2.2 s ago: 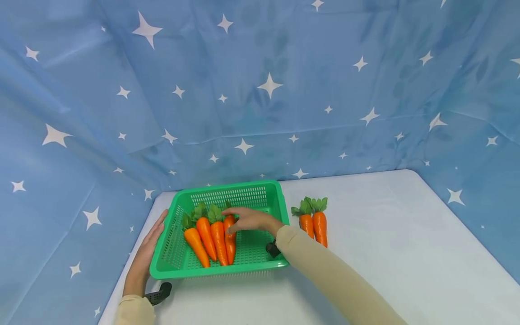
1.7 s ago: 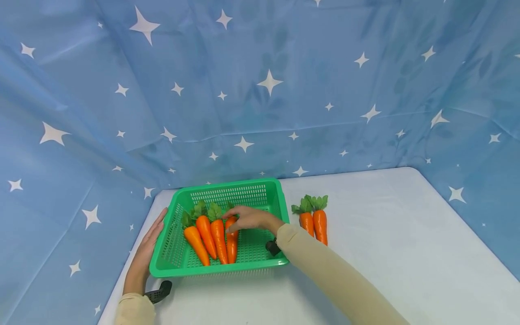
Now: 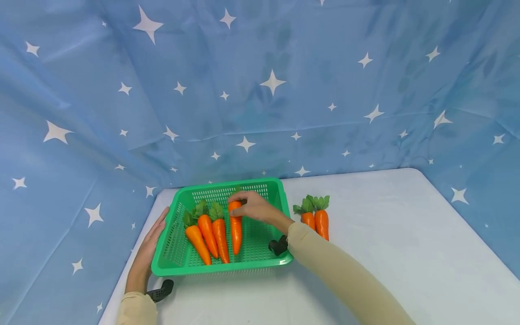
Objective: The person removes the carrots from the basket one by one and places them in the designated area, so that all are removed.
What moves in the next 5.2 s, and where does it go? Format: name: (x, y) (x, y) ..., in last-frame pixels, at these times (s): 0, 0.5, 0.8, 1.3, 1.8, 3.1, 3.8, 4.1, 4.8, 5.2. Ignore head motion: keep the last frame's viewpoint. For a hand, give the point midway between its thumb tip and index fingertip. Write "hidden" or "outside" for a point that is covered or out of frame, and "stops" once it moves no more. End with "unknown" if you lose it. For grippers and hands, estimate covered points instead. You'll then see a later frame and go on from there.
orange toy carrot: (236, 225) (243, 218) (256, 213) (287, 208) (317, 215) (344, 224) (341, 228) (341, 228) (338, 226) (337, 221)
right hand: (232, 209) (238, 201) (251, 195) (281, 188) (308, 194) (338, 208) (335, 213) (333, 212) (332, 209) (335, 203)

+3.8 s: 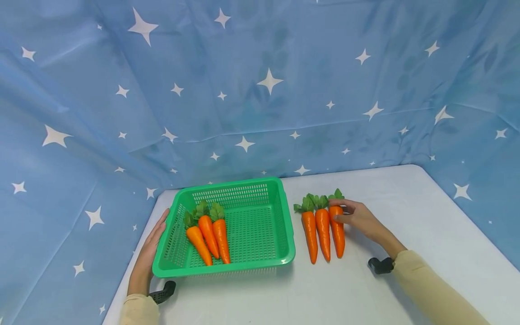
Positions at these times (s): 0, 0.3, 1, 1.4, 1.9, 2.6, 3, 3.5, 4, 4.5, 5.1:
right hand: (335, 211) (334, 211) (333, 208) (335, 201) (333, 185) (307, 173) (292, 171) (267, 169) (246, 176) (228, 185) (216, 196)

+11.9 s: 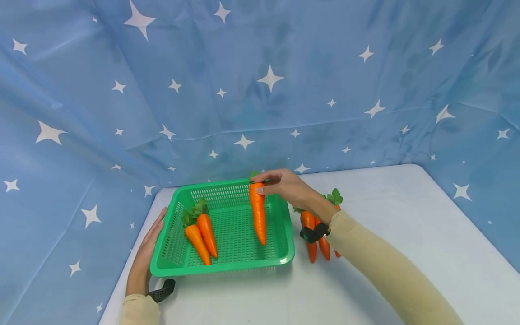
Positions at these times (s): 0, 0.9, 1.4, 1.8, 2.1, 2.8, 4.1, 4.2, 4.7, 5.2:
orange toy carrot: (258, 209) (303, 214) (336, 221) (354, 225) (355, 229) (349, 230) (348, 225) stops
right hand: (258, 187) (304, 190) (339, 196) (356, 202) (358, 206) (352, 208) (360, 174) (358, 171) (332, 162) (307, 156)

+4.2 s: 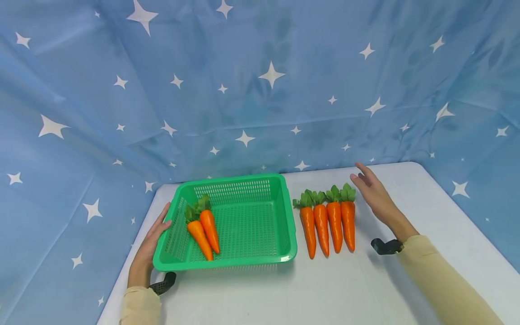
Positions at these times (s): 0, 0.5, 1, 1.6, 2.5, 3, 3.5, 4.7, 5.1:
right hand: (358, 168) (333, 159) (308, 153) (275, 155) (238, 169) (222, 180) (213, 191) (203, 214) (202, 218)

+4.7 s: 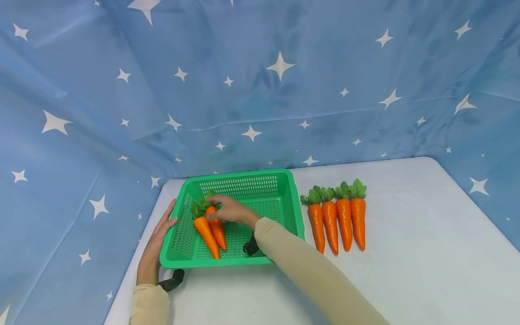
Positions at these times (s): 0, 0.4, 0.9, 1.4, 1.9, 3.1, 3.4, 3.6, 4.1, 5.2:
orange toy carrot: (216, 227) (216, 227) (216, 227) (216, 226) (216, 223) (217, 213) (220, 210) (223, 207) (227, 205) (264, 194)
right hand: (209, 211) (208, 214) (210, 217) (212, 217) (212, 213) (214, 203) (217, 200) (220, 196) (224, 193) (263, 180)

